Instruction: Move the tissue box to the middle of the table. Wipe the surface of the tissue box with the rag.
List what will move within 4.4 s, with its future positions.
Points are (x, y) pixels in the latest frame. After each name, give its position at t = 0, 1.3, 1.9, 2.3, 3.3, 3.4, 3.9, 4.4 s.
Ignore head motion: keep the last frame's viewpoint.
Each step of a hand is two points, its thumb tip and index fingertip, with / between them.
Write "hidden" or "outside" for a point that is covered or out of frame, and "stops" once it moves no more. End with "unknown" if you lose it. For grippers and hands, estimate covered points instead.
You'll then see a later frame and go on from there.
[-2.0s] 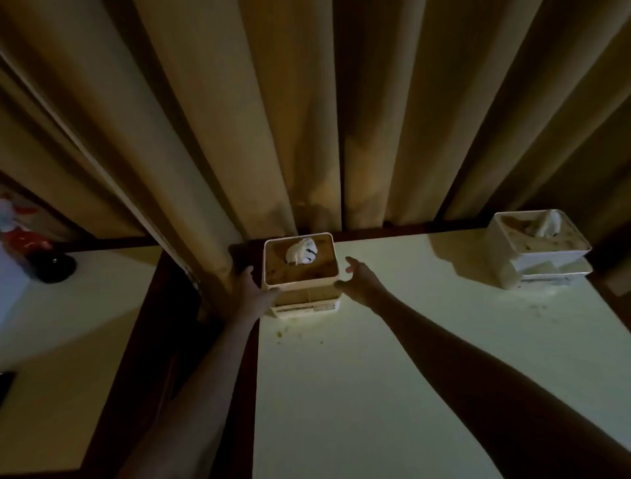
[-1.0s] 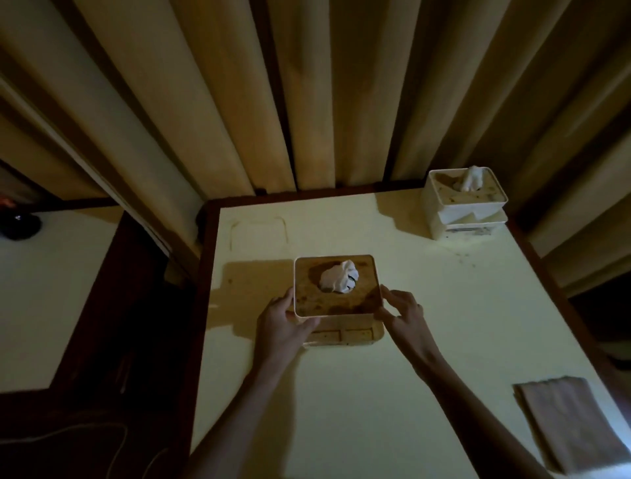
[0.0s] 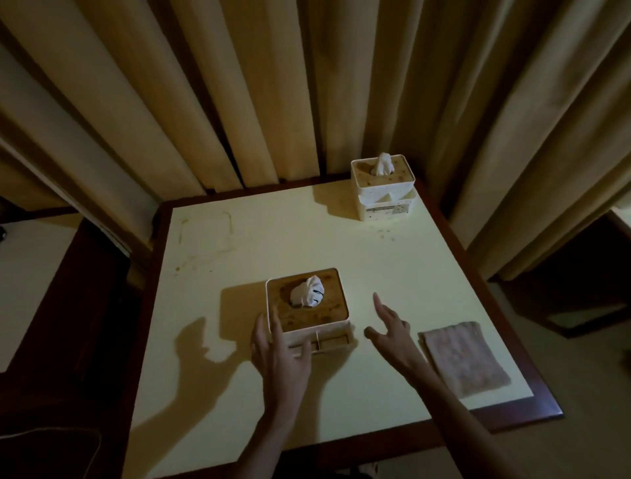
pinkish-gray rag: (465, 359) (408, 342) (313, 320) (254, 302) (264, 297) (267, 296) (283, 291) (283, 316)
left hand: (309, 344)/(275, 311) (439, 335)/(429, 328) (317, 301)/(317, 292) (254, 292)/(244, 280) (259, 287)/(256, 276) (260, 286)/(260, 276) (274, 286)/(279, 288) (284, 312)/(285, 312)
right hand: (361, 328)/(375, 292) (499, 354)/(502, 322) (377, 297)/(364, 279) (303, 312)/(295, 300) (313, 289)/(317, 288) (324, 286)/(327, 273) (315, 329)/(327, 261) (315, 328)/(328, 260)

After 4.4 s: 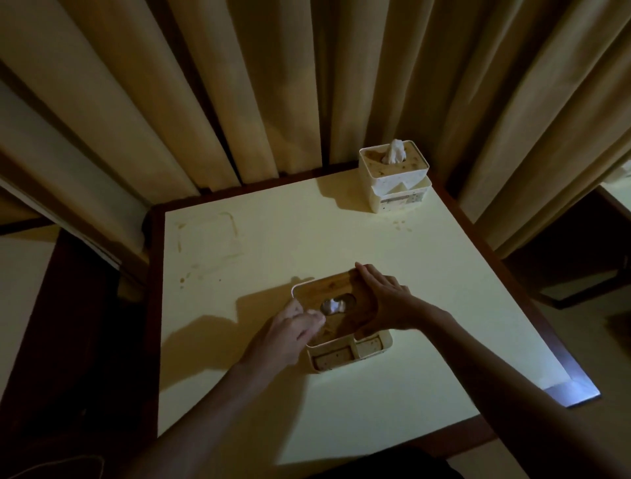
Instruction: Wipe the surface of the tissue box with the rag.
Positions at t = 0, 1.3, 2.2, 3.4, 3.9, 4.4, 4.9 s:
white tissue box with wooden lid: (340, 317) (340, 316) (322, 328) (320, 326) (326, 321) stops
pinkish-gray rag: (308, 322) (306, 319) (286, 293) (305, 341) (289, 336) (291, 301) (296, 330)
left hand: (322, 323)/(321, 322) (319, 316)/(312, 321) (297, 293)/(299, 288) (314, 342)/(321, 331) (297, 337)/(299, 324) (297, 304)/(304, 296) (300, 334)/(311, 328)
right hand: (355, 336)/(357, 261) (352, 336)/(358, 260) (349, 370)/(360, 300) (361, 361)/(345, 294) (357, 371)/(360, 317) (347, 350)/(350, 293) (347, 354)/(350, 281)

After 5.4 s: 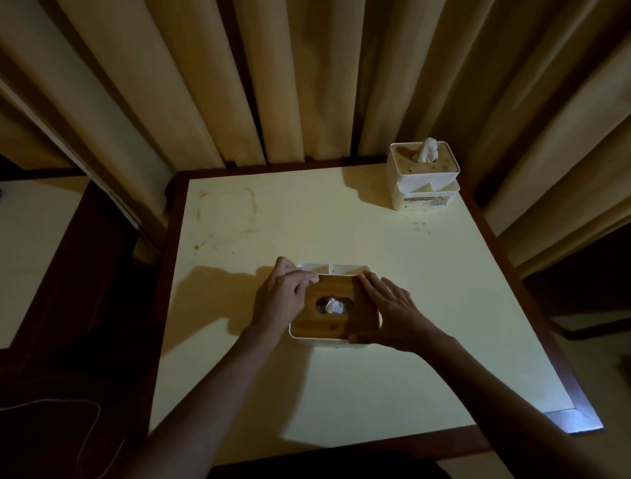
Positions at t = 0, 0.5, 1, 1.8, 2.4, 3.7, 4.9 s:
white tissue box with wooden lid: (334, 305) (335, 306) (346, 311) (339, 307) (340, 307) (344, 294) (338, 292)
pinkish-gray rag: (303, 281) (296, 332) (303, 287) (315, 351) (319, 334) (303, 265) (306, 324)
left hand: (306, 282)/(316, 276) (305, 334)/(312, 323) (306, 282)/(314, 276) (328, 339)/(340, 333) (326, 333)/(332, 320) (310, 268)/(319, 261) (316, 312)/(317, 296)
right hand: (350, 340)/(362, 270) (349, 340)/(364, 271) (359, 347)/(377, 308) (369, 346)/(362, 284) (368, 345)/(361, 285) (367, 294)/(365, 268) (352, 295)/(350, 261)

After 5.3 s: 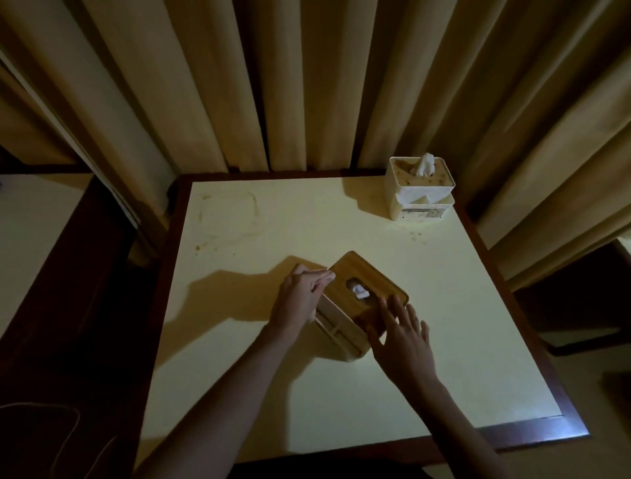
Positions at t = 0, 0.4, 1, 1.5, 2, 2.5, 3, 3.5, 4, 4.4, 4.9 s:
pinkish-gray rag: (318, 283) (318, 292) (315, 303) (344, 330) (337, 305) (326, 293) (322, 303) (334, 316) (351, 325) (345, 322) (340, 331)
left hand: (327, 279)/(331, 269) (327, 281)/(330, 273) (323, 290)/(315, 282) (350, 317)/(352, 312) (344, 299)/(340, 295) (332, 287)/(328, 284) (330, 299)/(324, 298) (343, 312)/(338, 311) (361, 313)/(358, 330) (352, 314)/(348, 318) (335, 330)/(326, 313)
right hand: (367, 325)/(383, 295) (365, 305)/(374, 273) (363, 301)/(357, 271) (365, 303)/(357, 279) (369, 303)/(361, 272) (368, 302)/(361, 272) (368, 303)/(360, 272) (363, 300)/(357, 272) (366, 297)/(357, 272) (366, 298)/(357, 272) (371, 299)/(360, 272)

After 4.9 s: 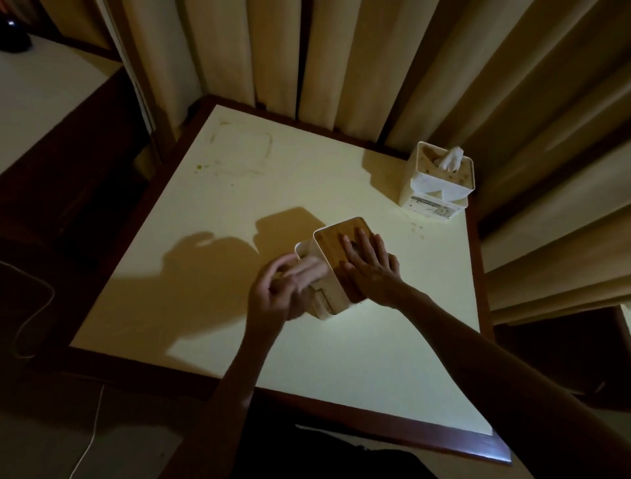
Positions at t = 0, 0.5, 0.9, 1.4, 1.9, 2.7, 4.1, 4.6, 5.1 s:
white tissue box with wooden lid: (341, 267) (344, 267) (342, 265) (342, 266) (343, 265) (349, 264) (397, 287) stops
pinkish-gray rag: (304, 278) (281, 266) (313, 308) (294, 271) (310, 302) (318, 335) (365, 316) (335, 269) (347, 293)
left hand: (299, 275)/(296, 258) (294, 260)/(293, 246) (310, 284)/(318, 287) (287, 254)/(288, 252) (298, 273)/(312, 287) (314, 303)/(320, 306) (366, 295)/(364, 296) (335, 261)/(334, 257) (344, 282)/(349, 297)
right hand: (347, 264)/(346, 236) (349, 263)/(347, 237) (349, 262)/(348, 236) (349, 264)/(349, 236) (349, 262)/(348, 236) (348, 264)/(351, 237) (387, 282)/(411, 254) (383, 280)/(411, 251) (380, 278)/(410, 251)

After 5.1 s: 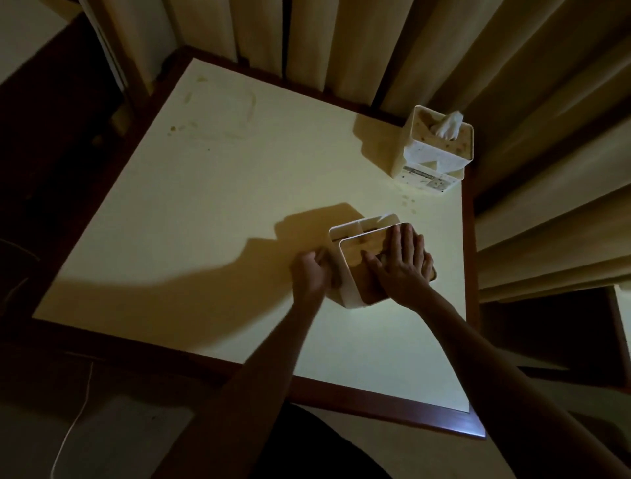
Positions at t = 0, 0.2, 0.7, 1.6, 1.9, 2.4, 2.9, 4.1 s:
white tissue box with wooden lid: (379, 261) (378, 259) (376, 254) (371, 260) (367, 252) (359, 248) (365, 248) (366, 246)
pinkish-gray rag: (326, 269) (322, 254) (309, 300) (282, 275) (285, 266) (307, 238) (329, 220) (324, 296)
left hand: (324, 256)/(329, 273) (324, 245)/(328, 260) (312, 272)/(315, 281) (285, 252)/(284, 240) (287, 240)/(284, 231) (310, 216)/(310, 208) (327, 203)/(334, 203) (326, 270)/(332, 277)
right hand: (362, 254)/(397, 226) (364, 251)/(400, 224) (370, 242)/(405, 224) (359, 252)/(375, 226) (363, 235)/(384, 219) (358, 239)/(373, 214) stops

